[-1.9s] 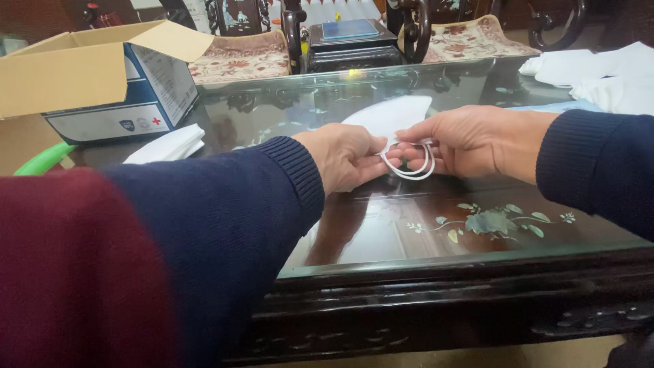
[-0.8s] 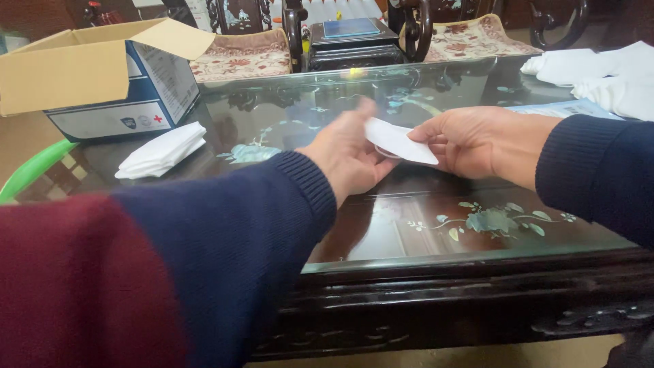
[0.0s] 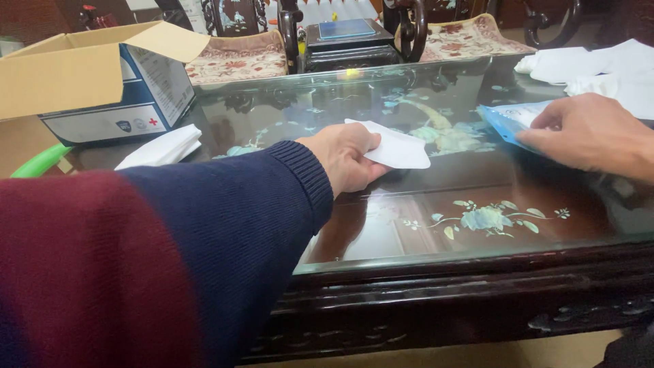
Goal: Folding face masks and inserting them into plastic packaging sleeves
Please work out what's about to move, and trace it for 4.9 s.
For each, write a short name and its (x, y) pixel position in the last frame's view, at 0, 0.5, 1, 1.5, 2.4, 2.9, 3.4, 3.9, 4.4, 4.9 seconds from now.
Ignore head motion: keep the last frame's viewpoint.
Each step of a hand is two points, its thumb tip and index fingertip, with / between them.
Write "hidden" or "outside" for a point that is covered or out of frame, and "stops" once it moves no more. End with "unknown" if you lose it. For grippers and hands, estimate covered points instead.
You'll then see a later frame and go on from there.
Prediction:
blue and white plastic mask sleeve: (536, 123) (470, 132) (438, 149) (444, 146) (444, 149) (445, 152) (452, 142) (562, 130) stops
white face mask: (393, 146) (427, 142) hidden hidden hidden hidden hidden hidden hidden hidden
left hand: (377, 140)/(380, 128) (411, 138)/(412, 131) (388, 129)/(408, 114) (439, 123)/(439, 121) (421, 157)/(420, 163) (417, 179)/(410, 171) (333, 144)/(334, 144) (333, 146)/(338, 140) (275, 118)/(273, 114) (164, 164)/(114, 169)
right hand: (521, 135)/(536, 135) (464, 117)/(467, 132) (433, 108)/(443, 126) (441, 115)/(440, 142) (444, 125)/(457, 151) (437, 127)/(445, 154) (435, 141)/(447, 159) (561, 123)/(556, 119) (554, 123)/(568, 147) (554, 124)/(569, 147)

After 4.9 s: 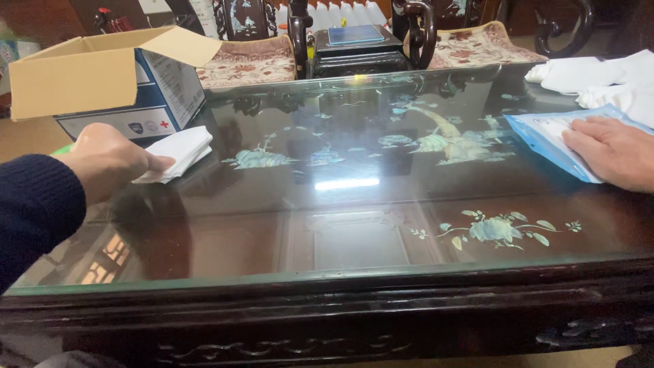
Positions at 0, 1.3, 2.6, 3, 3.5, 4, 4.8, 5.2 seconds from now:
blue and white plastic mask sleeve: (570, 141) (570, 141) (570, 141) (570, 141) (561, 133) (486, 149) (440, 160) (448, 159)
white face mask: (176, 149) (406, 125) (408, 145) (405, 148) (407, 149) (428, 145) hidden hidden
left hand: (176, 165)/(127, 168) (383, 116)/(383, 121) (387, 116)/(395, 125) (387, 143)/(388, 139) (384, 147)/(390, 140) (406, 142)/(407, 137) (425, 153)/(418, 154) (396, 161)/(410, 160)
right hand: (565, 132)/(580, 156) (410, 117)/(405, 118) (417, 141)/(419, 136) (502, 105)/(504, 116) (554, 144)/(560, 148) (456, 128)/(458, 147) (427, 127)/(430, 133) (438, 133)/(448, 154)

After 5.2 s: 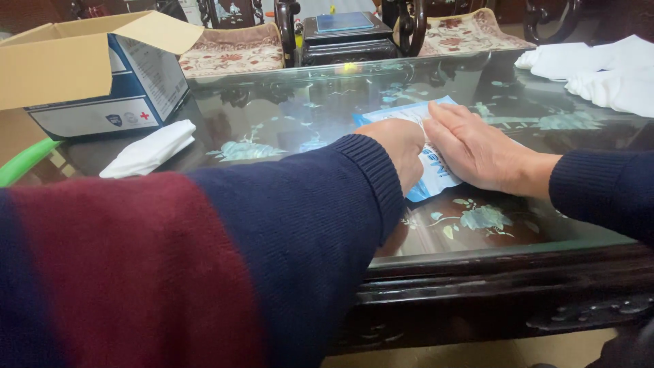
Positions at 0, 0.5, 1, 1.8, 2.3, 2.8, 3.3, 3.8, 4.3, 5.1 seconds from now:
blue and white plastic mask sleeve: (431, 148) (429, 146) (425, 143) (545, 129) (547, 116) stops
white face mask: (148, 148) (148, 148) (148, 148) (148, 148) (148, 148) (132, 144) (122, 77) (380, 116) (382, 115) (376, 136)
left hand: (384, 152)/(399, 151) (371, 167)/(377, 168) (399, 157)/(406, 159) (319, 143)/(327, 141) (155, 141)/(109, 153) (157, 162)/(122, 170) (131, 95)/(136, 94) (365, 108)/(369, 125) (370, 130)/(369, 141) (371, 128)/(375, 121)
right hand: (426, 122)/(437, 144) (428, 123)/(435, 148) (423, 125)/(432, 150) (539, 119)/(558, 138) (543, 117)/(561, 138) (539, 120)/(547, 108) (542, 113)/(573, 94) (386, 121)/(384, 127) (390, 130)/(392, 135) (397, 137)/(399, 127)

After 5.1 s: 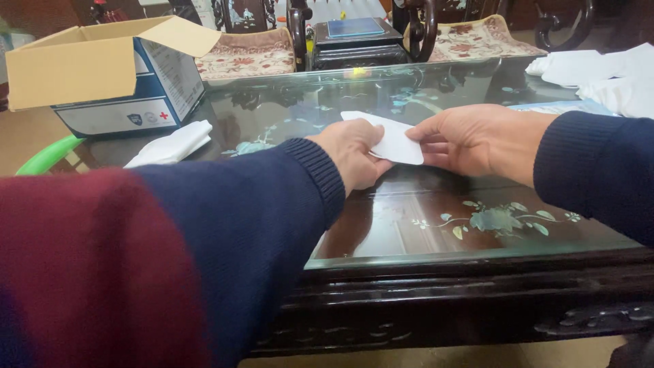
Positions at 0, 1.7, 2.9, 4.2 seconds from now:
blue and white plastic mask sleeve: (562, 108) (442, 145) (437, 149) (547, 129)
left hand: (383, 131)/(386, 125) (415, 160)/(410, 157) (410, 159)/(404, 159) (338, 146)/(348, 143)
right hand: (409, 140)/(411, 130) (441, 117)/(461, 146) (431, 130)/(427, 138) (550, 123)/(559, 142)

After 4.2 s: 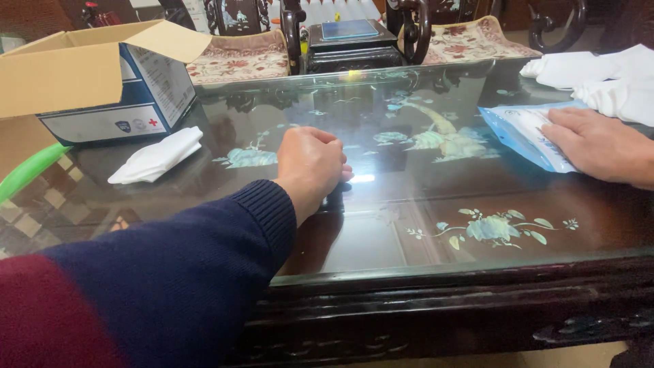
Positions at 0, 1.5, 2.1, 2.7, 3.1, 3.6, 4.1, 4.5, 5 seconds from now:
blue and white plastic mask sleeve: (542, 134) (562, 123) (562, 123) (562, 123) (562, 123) (562, 123) (562, 123) (508, 137) (424, 165)
white face mask: (155, 154) (168, 141) (381, 128) (385, 119) (385, 112) (390, 141) (388, 146) (404, 143) hidden
left hand: (331, 151)/(342, 148) (170, 153)/(136, 158) (355, 103)/(368, 119) (368, 141)/(374, 149) (369, 143)/(373, 148) (335, 102)/(374, 129) (375, 142)/(376, 136) (386, 140)/(390, 125) (377, 135)/(373, 144)
right hand: (543, 125)/(553, 144) (538, 124)/(554, 110) (392, 131)/(391, 136) (405, 136)/(400, 139) (412, 132)/(404, 141) (403, 135)/(399, 137) (514, 122)/(543, 108) (512, 119)/(519, 139) (403, 124)/(414, 135)

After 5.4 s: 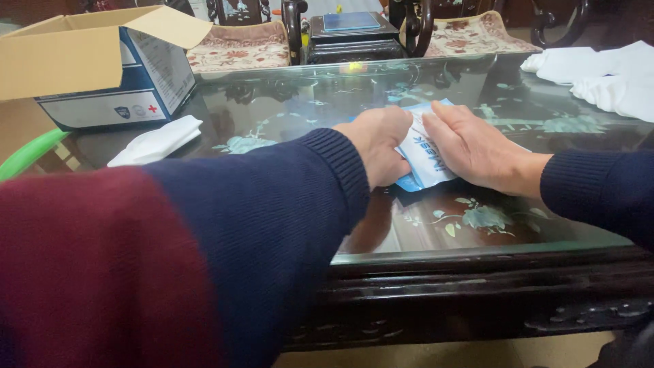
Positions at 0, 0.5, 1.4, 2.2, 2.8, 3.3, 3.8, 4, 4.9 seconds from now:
blue and white plastic mask sleeve: (431, 145) (433, 143) (449, 145) (531, 134) (537, 130) stops
white face mask: (155, 141) (155, 141) (155, 141) (155, 141) (168, 137) (169, 99) (383, 108) (400, 108) (398, 114)
left hand: (409, 118)/(404, 126) (407, 151)/(399, 147) (386, 162)/(376, 154) (333, 129)/(330, 127) (172, 155)/(118, 160) (150, 121)/(149, 126) (324, 117)/(351, 112) (367, 126)/(364, 122) (372, 128)/(372, 132)
right hand: (419, 115)/(428, 139) (427, 118)/(436, 143) (416, 135)/(412, 135) (534, 121)/(551, 143) (532, 123)/(536, 117) (533, 121)/(546, 145) (527, 120)/(562, 123) (497, 74)/(513, 88) (408, 110)/(401, 117)

